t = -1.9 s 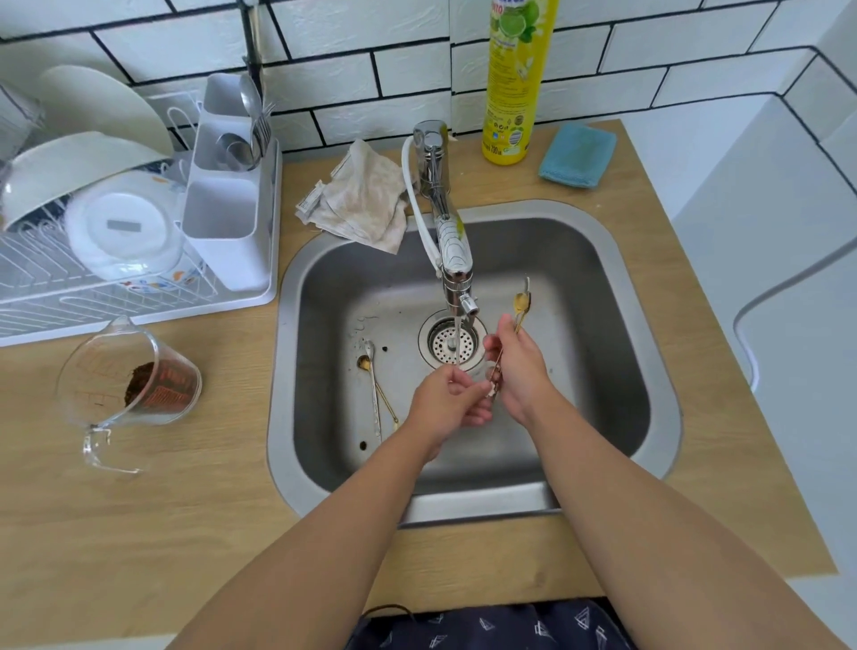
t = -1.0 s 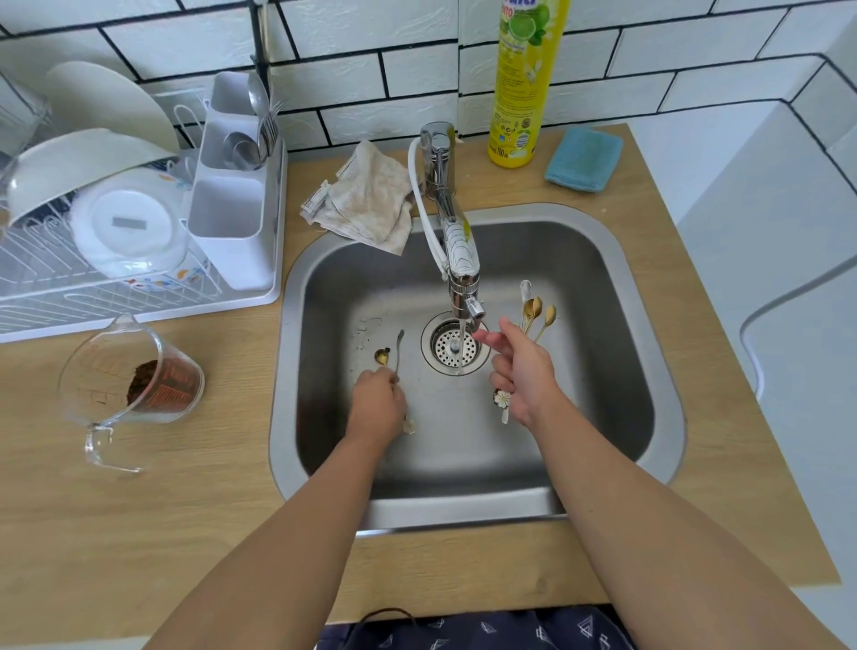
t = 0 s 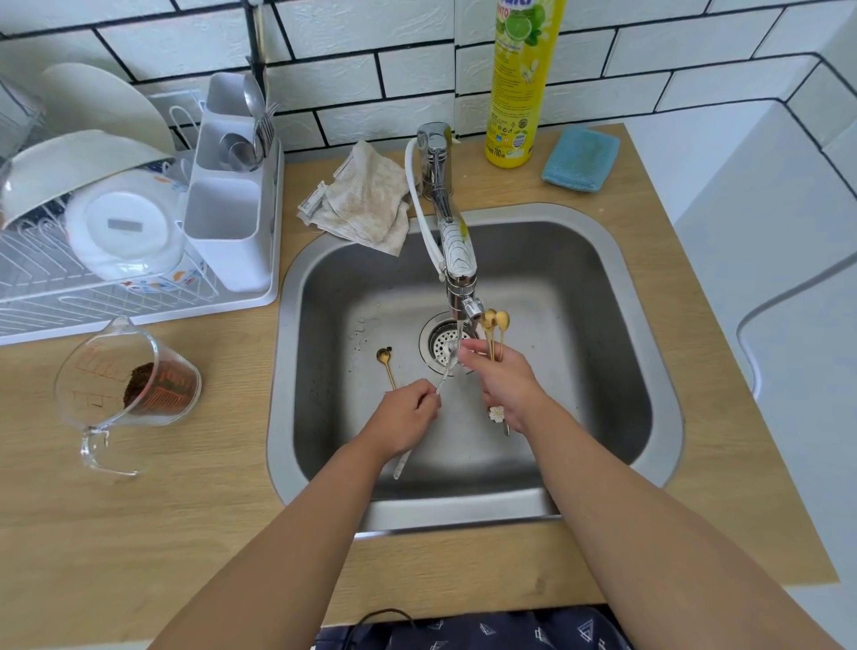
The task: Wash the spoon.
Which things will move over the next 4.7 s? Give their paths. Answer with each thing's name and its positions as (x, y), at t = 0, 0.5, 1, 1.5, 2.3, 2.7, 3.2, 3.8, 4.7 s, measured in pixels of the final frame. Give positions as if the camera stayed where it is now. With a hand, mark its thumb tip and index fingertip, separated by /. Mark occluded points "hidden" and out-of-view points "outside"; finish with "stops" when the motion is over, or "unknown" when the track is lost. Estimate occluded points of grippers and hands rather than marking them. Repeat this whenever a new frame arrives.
left hand: (434, 395)/(438, 410) (434, 393)/(438, 411) (430, 396)/(432, 410) (435, 382)/(435, 411) (431, 381)/(422, 405) (434, 375)/(430, 410) stops
right hand: (459, 350)/(462, 347) (459, 356)/(456, 356) (454, 352)/(453, 348) (458, 348)/(449, 352) (443, 361)/(444, 352) (450, 360)/(447, 354) (455, 356)/(449, 355) (451, 355)/(449, 355) (448, 358)/(445, 355)

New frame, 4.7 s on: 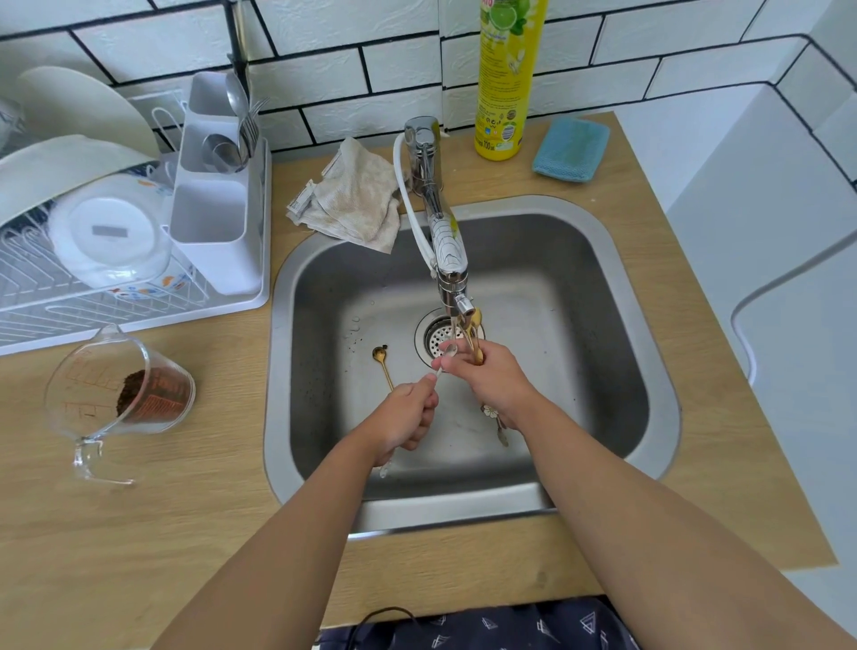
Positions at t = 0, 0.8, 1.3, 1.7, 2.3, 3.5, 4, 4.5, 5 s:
bunch of small gold and silver spoons: (482, 366) (490, 361) (487, 363) (504, 353) (528, 345) (499, 357) (488, 367) stops
long silver spoon: (420, 402) (421, 401) (417, 399) (449, 373) (470, 350) (435, 386) (430, 392) stops
left hand: (433, 371)/(426, 404) (424, 382)/(406, 422) (414, 405)/(400, 426) (446, 378)/(446, 398) (455, 356)/(459, 373) (434, 390)/(436, 413) (432, 374)/(431, 416) (430, 381)/(429, 421) (425, 390)/(422, 421)
right hand: (443, 355)/(440, 352) (445, 346)/(455, 345) (456, 333)/(446, 350) (473, 328)/(471, 332) (505, 318)/(506, 321) (459, 338)/(465, 338) (438, 362)/(449, 343) (447, 356)/(455, 344) (450, 350)/(443, 356)

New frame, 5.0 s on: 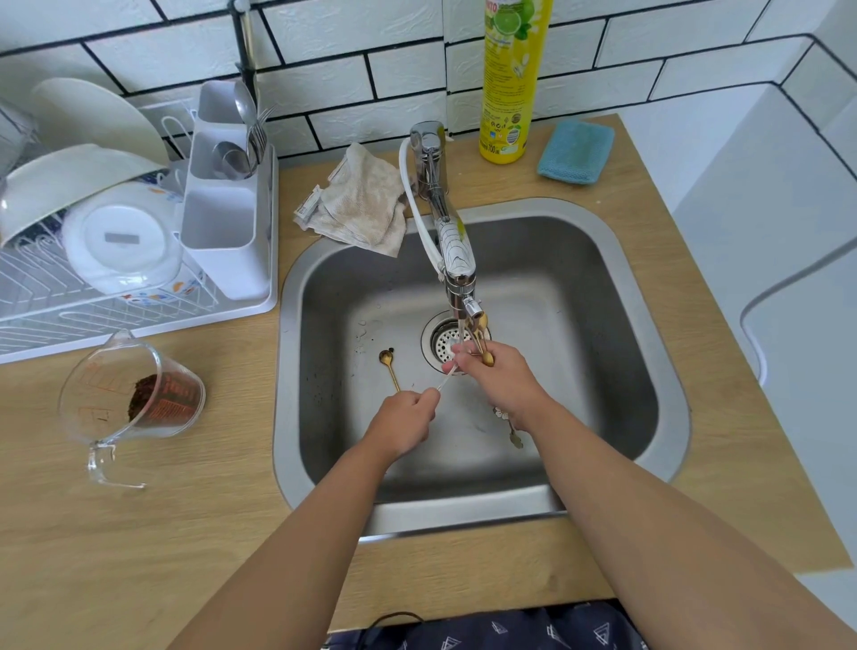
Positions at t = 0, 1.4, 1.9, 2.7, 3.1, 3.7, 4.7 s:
bunch of small gold and silver spoons: (491, 370) (493, 369) (484, 374) (535, 348) (540, 349) (534, 352) (501, 363)
long silver spoon: (434, 399) (431, 400) (421, 403) (481, 352) (495, 343) (493, 339) (440, 402)
left hand: (433, 393)/(429, 424) (434, 392)/(430, 422) (419, 385)/(418, 423) (453, 365)/(465, 382) (487, 347)/(493, 353) (495, 329)/(496, 345) (440, 405)/(437, 424)
right hand: (457, 353)/(450, 359) (461, 348)/(454, 355) (444, 357)/(448, 361) (516, 315)/(511, 322) (520, 319)/(516, 323) (516, 320)/(513, 323) (465, 340)/(465, 349)

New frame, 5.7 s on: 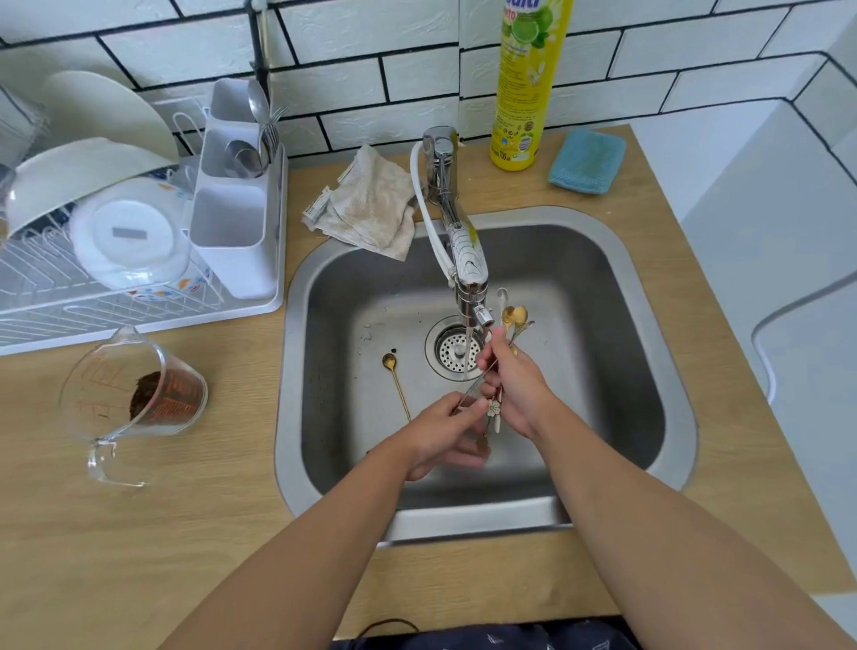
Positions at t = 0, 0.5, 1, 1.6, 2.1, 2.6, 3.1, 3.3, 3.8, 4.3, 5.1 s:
bunch of small gold and silver spoons: (505, 360) (507, 360) (515, 359) (530, 362) (527, 363) (526, 364) (507, 373) (506, 374) (501, 373) stops
long silver spoon: (479, 378) (496, 369) (517, 369) hidden hidden hidden hidden hidden hidden hidden hidden
small gold spoon with flower-tipped handle: (402, 395) (402, 395) (402, 395) (401, 391) (442, 397) (447, 398) (446, 390) (447, 395) (443, 402) stops
left hand: (489, 401)/(485, 414) (483, 399)/(479, 398) (491, 409)/(496, 422) (391, 398)/(389, 391) (435, 404)/(446, 402) (437, 400)/(454, 406) (442, 392)/(450, 397) (445, 399)/(446, 407) (453, 379)/(449, 414) (450, 370)/(440, 409) (453, 372)/(440, 409)
right hand: (496, 326)/(484, 355) (495, 326)/(487, 353) (512, 321)/(506, 348) (533, 323)/(523, 347) (526, 321)/(516, 348) (517, 322)/(504, 345) (459, 359)/(469, 352) (467, 351)/(465, 359) (461, 353)/(466, 367) (461, 361)/(456, 368) (462, 356)/(459, 365)

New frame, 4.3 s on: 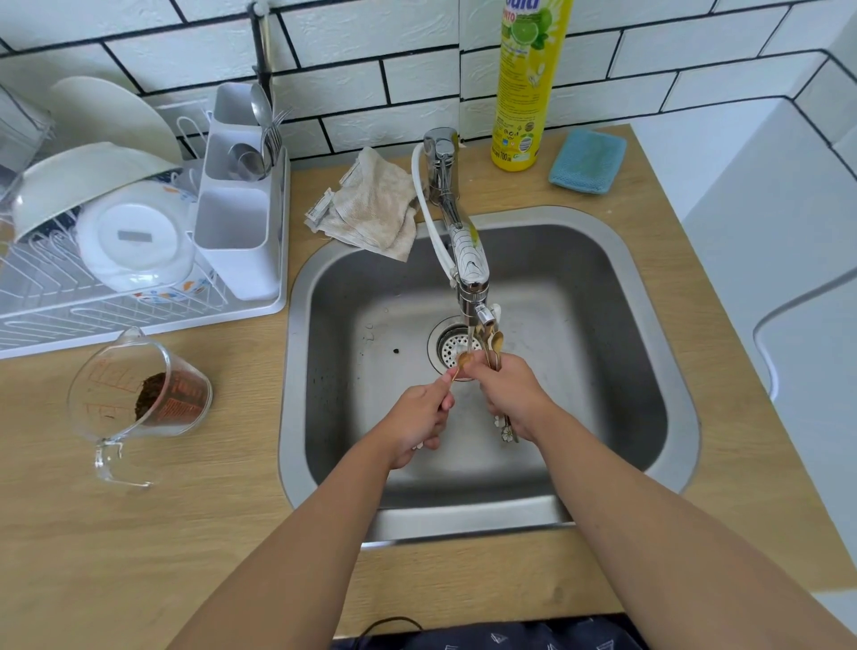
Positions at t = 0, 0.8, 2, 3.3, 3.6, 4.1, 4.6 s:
bunch of small gold and silver spoons: (499, 374) (499, 373) (498, 373) (501, 371) (540, 353) (523, 355) (565, 354)
small gold spoon with flower-tipped handle: (442, 399) (443, 401) (443, 401) (450, 399) (487, 345) (474, 352) (511, 345)
left hand: (453, 370)/(442, 408) (456, 372)/(443, 409) (455, 371)/(440, 408) (459, 384)/(462, 415) (491, 344)/(494, 356) (484, 348)/(486, 367) (481, 352)/(490, 367)
right hand: (464, 361)/(458, 368) (464, 356)/(461, 365) (463, 358)/(459, 365) (455, 359)/(454, 366) (514, 321)/(498, 330) (492, 329)/(486, 335) (540, 324)/(540, 332)

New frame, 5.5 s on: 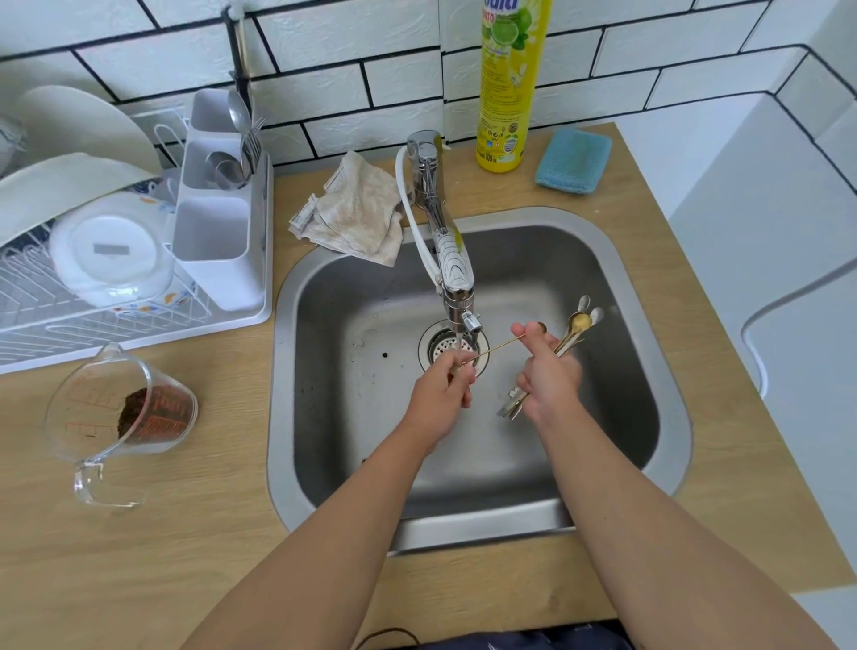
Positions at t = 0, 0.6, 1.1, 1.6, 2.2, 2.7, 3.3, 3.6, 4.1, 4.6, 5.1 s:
bunch of small gold and silver spoons: (553, 358) (544, 355) (497, 373) (489, 375) (488, 379) (490, 379) (492, 378) (490, 379) (491, 377) stops
small gold spoon with flower-tipped handle: (498, 348) (491, 359) (449, 399) (444, 397) (437, 412) (445, 404) (444, 405) (435, 415) (434, 410) (437, 412) (446, 401)
left hand: (465, 367)/(475, 356) (472, 377)/(477, 375) (451, 388)/(461, 403) (441, 393)/(450, 412) (444, 391)/(440, 410) (445, 392)/(449, 410) (447, 398)/(450, 415) (447, 382)/(443, 411) (445, 381)/(445, 408) (443, 381)/(444, 410) (449, 389)/(459, 405)
right hand: (528, 326)/(531, 339) (510, 327)/(527, 337) (451, 365)/(462, 358) (452, 362)/(449, 367) (449, 357)/(449, 368) (452, 351)/(449, 366) (457, 346)/(457, 370) (458, 354)/(454, 370) (448, 364)/(458, 370) (446, 368)/(457, 363) (467, 351)/(457, 366)

